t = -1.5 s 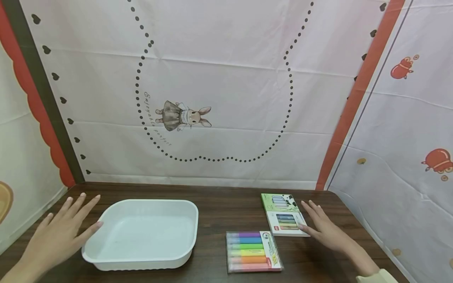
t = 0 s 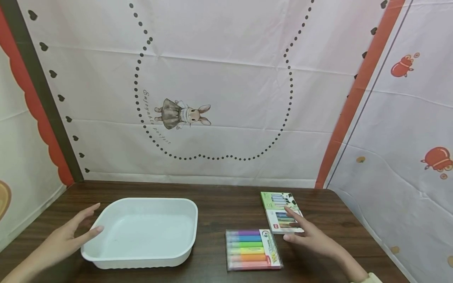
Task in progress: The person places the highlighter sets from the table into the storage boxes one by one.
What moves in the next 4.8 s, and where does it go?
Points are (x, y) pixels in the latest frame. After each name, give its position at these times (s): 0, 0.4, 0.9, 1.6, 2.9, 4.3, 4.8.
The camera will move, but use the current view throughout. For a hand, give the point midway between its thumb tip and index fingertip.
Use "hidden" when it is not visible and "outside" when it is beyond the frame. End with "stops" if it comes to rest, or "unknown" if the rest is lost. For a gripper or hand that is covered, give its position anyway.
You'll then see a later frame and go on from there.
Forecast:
left hand: (94, 217) (97, 220) (101, 223) (102, 227) stops
right hand: (282, 222) (278, 227) (274, 233) (271, 239) (268, 247) (269, 247) (268, 241)

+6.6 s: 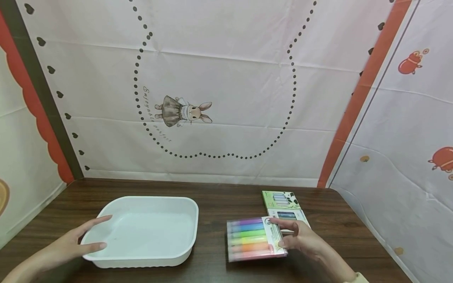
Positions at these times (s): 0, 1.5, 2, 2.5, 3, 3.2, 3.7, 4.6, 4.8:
clear pack of rainbow highlighters: (256, 238) (245, 229) (239, 226) (233, 224) (230, 223) (227, 223) (223, 221) (215, 217) (213, 217)
right hand: (270, 232) (260, 224) (255, 221) (250, 219) (247, 218) (245, 218) (241, 217) (232, 213) (231, 213)

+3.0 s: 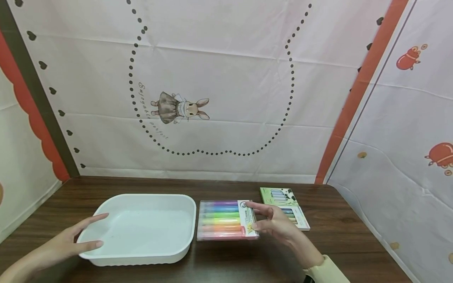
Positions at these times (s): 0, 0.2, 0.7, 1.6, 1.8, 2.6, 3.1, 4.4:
clear pack of rainbow highlighters: (228, 220) (225, 220) (221, 219) (212, 215) (211, 215) (205, 215) (200, 213) (184, 215)
right hand: (245, 216) (243, 215) (239, 214) (230, 210) (229, 211) (223, 210) (218, 208) (204, 208)

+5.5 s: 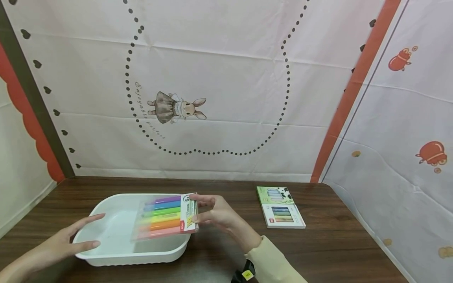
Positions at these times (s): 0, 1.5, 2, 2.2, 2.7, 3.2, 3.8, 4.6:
clear pack of rainbow highlighters: (168, 216) (154, 223) (156, 224) (156, 224) (154, 229) (150, 235) stops
right hand: (187, 209) (171, 214) (168, 216) (167, 217) (164, 217) (168, 220) (169, 221) (178, 220)

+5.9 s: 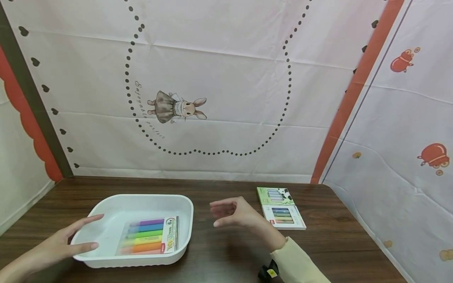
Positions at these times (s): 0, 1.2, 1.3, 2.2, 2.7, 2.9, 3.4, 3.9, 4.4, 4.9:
right hand: (209, 215) (238, 212) (240, 212) (259, 206) (268, 205) (272, 203) (281, 201) (288, 202) (292, 202) (296, 203)

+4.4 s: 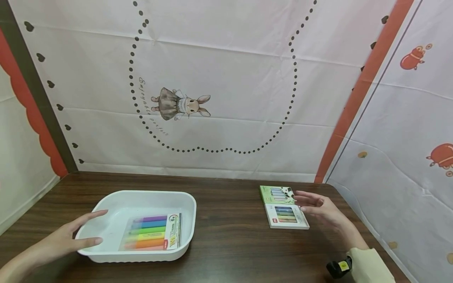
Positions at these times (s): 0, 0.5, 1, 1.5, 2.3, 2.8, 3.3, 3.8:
right hand: (295, 202) (300, 202) (301, 204) (301, 207) (298, 209) stops

